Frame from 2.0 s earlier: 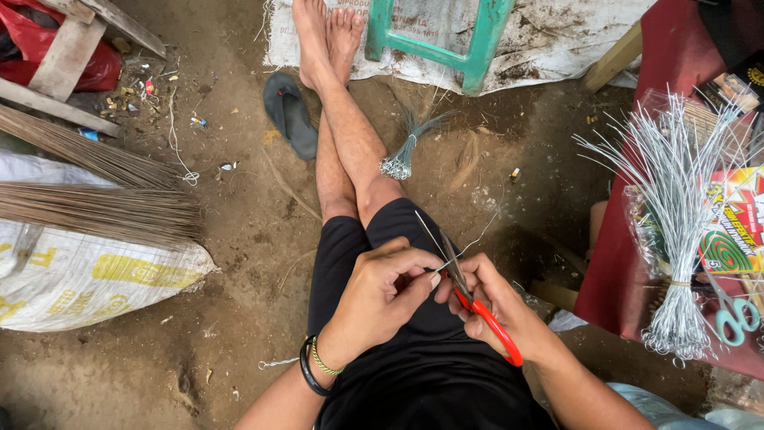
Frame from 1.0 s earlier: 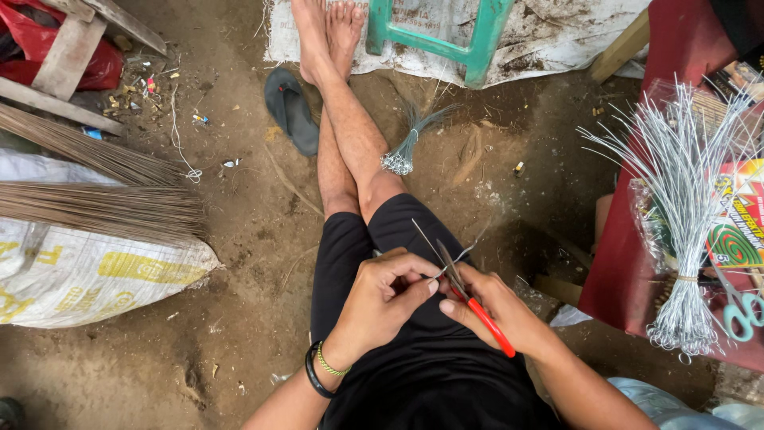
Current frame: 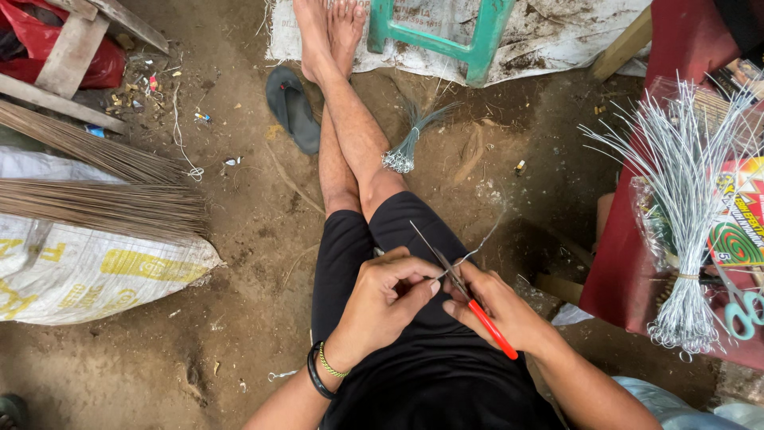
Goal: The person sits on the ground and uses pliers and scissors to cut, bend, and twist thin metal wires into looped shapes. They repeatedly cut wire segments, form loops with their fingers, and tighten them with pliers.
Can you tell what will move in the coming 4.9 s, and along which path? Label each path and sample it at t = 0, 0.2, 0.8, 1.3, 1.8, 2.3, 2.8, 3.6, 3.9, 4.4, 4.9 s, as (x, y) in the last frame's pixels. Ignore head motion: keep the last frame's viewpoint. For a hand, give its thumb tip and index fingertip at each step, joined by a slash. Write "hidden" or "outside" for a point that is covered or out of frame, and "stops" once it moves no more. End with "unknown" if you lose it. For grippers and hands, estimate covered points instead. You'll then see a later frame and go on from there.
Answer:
red-handled scissors: (472, 303) (470, 311) (466, 323) (466, 319) (689, 259) outside outside stops
thin looped metal wire: (444, 274) (442, 283) (428, 303) (408, 307) (387, 215) (415, 208) (465, 205) (489, 264) (466, 244) (492, 259) (496, 230)
left hand: (433, 285)/(438, 278) (435, 293)/(434, 283) (421, 313)/(448, 290) (418, 304)/(443, 271) (390, 212)/(375, 162) (410, 178)/(381, 135) (465, 180)/(437, 136) (487, 295)/(487, 290) (429, 229)/(428, 214) (396, 157)/(399, 150) (358, 146)/(357, 148)
right hand: (445, 307)/(451, 291) (454, 315)/(454, 295) (454, 332)/(443, 301) (443, 322)/(455, 311) (654, 276)/(693, 259) outside (497, 288)/(490, 272) (549, 264)/(540, 244) (477, 257)/(467, 237) (490, 269)/(482, 258) (509, 248)/(502, 228)

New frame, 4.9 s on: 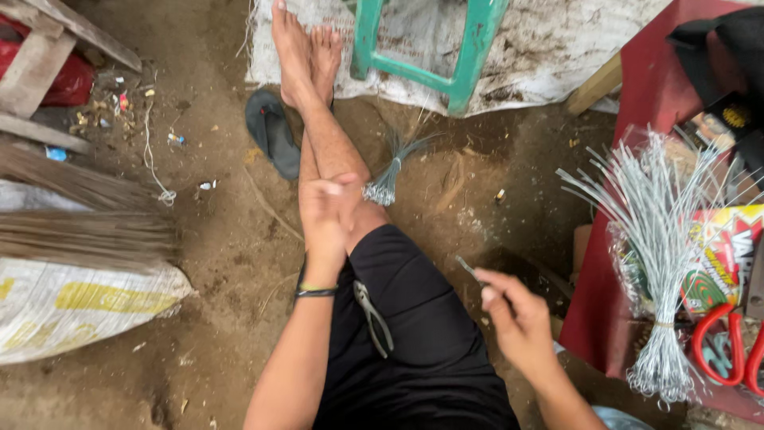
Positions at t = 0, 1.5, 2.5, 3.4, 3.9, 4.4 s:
thin looped metal wire: (474, 274) (388, 243) (320, 266) (384, 278) (392, 272) (397, 271)
left hand: (336, 185)/(335, 187) (388, 219)/(379, 192) (272, 180)/(260, 164) (386, 276)/(372, 243) (393, 281)/(381, 245) (399, 286)/(390, 254)
right hand: (486, 292)/(480, 271) (399, 249)/(400, 234) (389, 288)/(375, 277) (428, 262)/(425, 253) (434, 257)/(428, 250) (421, 256)/(414, 251)

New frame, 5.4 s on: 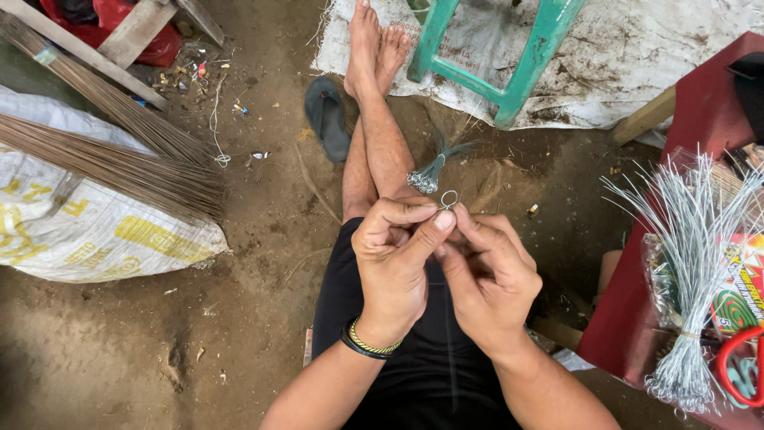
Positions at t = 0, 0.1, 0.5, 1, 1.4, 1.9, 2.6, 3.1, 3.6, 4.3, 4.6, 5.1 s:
thin looped metal wire: (449, 215) (447, 213) (445, 218) (449, 228) (446, 240) (442, 248) (454, 261) (453, 264) (449, 256) stops
left hand: (443, 221)/(428, 218) (444, 219)/(428, 216) (449, 229)/(431, 224) (440, 250)/(438, 230) (441, 252)/(431, 232) (450, 251)/(430, 242) (445, 259)/(437, 224) (453, 270)/(451, 253) (447, 269)/(448, 249) (446, 267)/(446, 242) (447, 269)/(441, 253) (445, 258)/(440, 254)
right hand: (440, 243)/(453, 210) (445, 233)/(454, 208) (457, 224)/(465, 215) (460, 230)/(464, 226) (456, 244)/(461, 237) (453, 255)/(456, 246) (449, 262)/(461, 262) (458, 271)/(471, 270) (447, 257)/(467, 257) (459, 261)/(468, 260) (452, 265)/(462, 263) (442, 260)/(462, 261)

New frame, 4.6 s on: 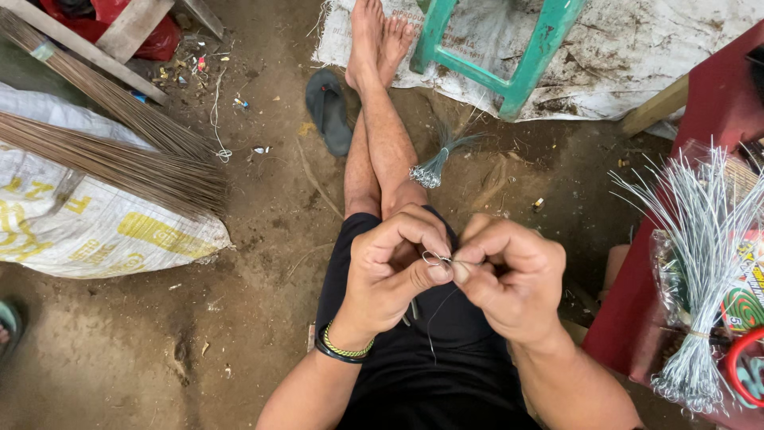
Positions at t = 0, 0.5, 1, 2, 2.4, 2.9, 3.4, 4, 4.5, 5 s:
grey metal pliers: (411, 312) (411, 312) (411, 312) (411, 312) (411, 312) (411, 312) (411, 312) (411, 312) (411, 312) (394, 266)
thin looped metal wire: (450, 262) (449, 258) (451, 254) (448, 267) (451, 265) (441, 258) (435, 245) (473, 218) (490, 207) (458, 169)
left hand: (448, 268)/(442, 252) (446, 257)/(440, 253) (441, 251)/(440, 249) (436, 265)/(431, 263) (437, 274)/(438, 260) (434, 262)/(429, 257) (434, 260)/(429, 242) (416, 242)/(414, 237) (395, 233)/(394, 237) (368, 218)/(369, 223)
right hand: (453, 264)/(463, 262) (443, 260)/(462, 261) (452, 261)/(464, 257) (446, 268)/(462, 268) (459, 270)/(466, 266) (441, 264)/(452, 262) (446, 249)/(449, 243) (438, 240)/(436, 229) (430, 232)/(439, 206) (397, 299)/(393, 273)

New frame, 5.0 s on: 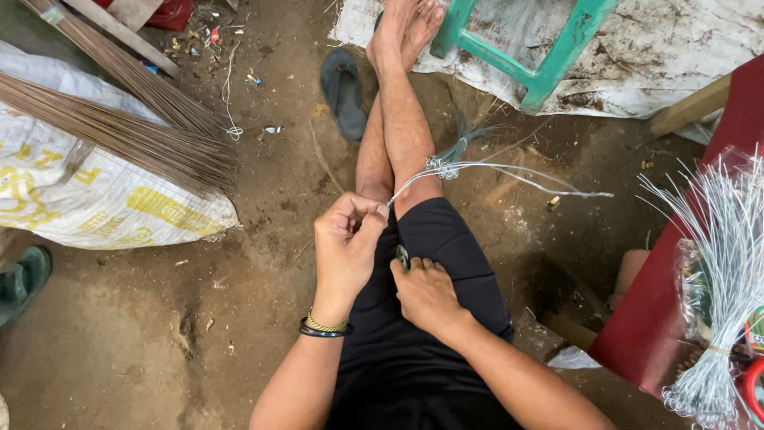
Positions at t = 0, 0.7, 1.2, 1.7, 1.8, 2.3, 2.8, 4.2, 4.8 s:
grey metal pliers: (403, 260) (393, 290) (436, 243) (437, 241) (438, 241) (450, 250) (454, 257) (461, 269) (460, 264)
thin looped metal wire: (477, 165) (495, 167) (497, 168) (487, 177) (488, 175) (472, 191) (491, 211) (514, 176) (528, 191)
left hand: (380, 211)/(381, 216) (392, 215)/(390, 223) (400, 216)/(396, 223) (412, 221)/(403, 229) (415, 224)/(404, 231) (435, 244)/(421, 245) (431, 256)/(428, 271) (454, 280)/(444, 287) (443, 269)/(433, 268)
right hand: (403, 293)/(401, 267) (385, 301)/(392, 292) (429, 258)/(441, 255) (436, 250)/(455, 250) (436, 250)/(458, 242) (437, 251)/(438, 239) (443, 243)/(446, 229) (433, 255)/(448, 240) (442, 257)/(447, 245)

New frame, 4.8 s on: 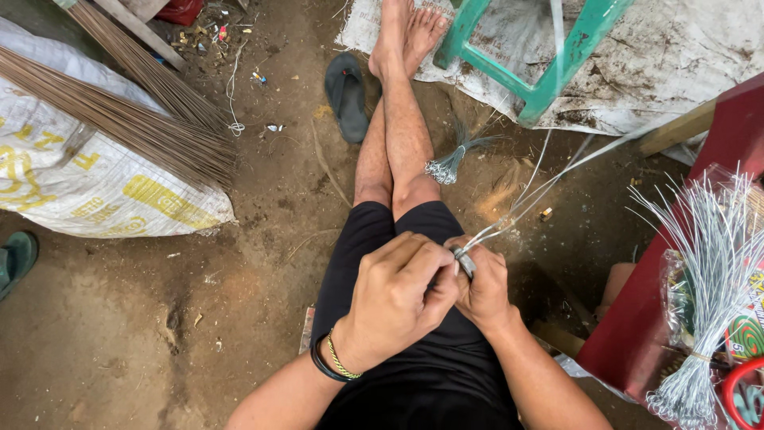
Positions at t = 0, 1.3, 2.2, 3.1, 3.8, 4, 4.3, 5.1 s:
thin looped metal wire: (535, 195) (536, 214) (538, 217) (541, 215) (540, 219) (542, 214) (542, 225) (543, 229)
left hand: (451, 265)/(442, 262) (434, 246)/(436, 260) (444, 250)/(444, 264) (439, 245)/(442, 259) (449, 249)/(445, 262) (448, 251)/(446, 264) (446, 249)/(446, 260) (450, 260)/(448, 268)
right hand: (445, 256)/(451, 245) (439, 264)/(440, 253) (447, 261)/(447, 252) (442, 262)/(444, 249) (447, 264)/(449, 263) (447, 260)/(447, 261) (442, 265)/(442, 259) (447, 261)/(450, 259)

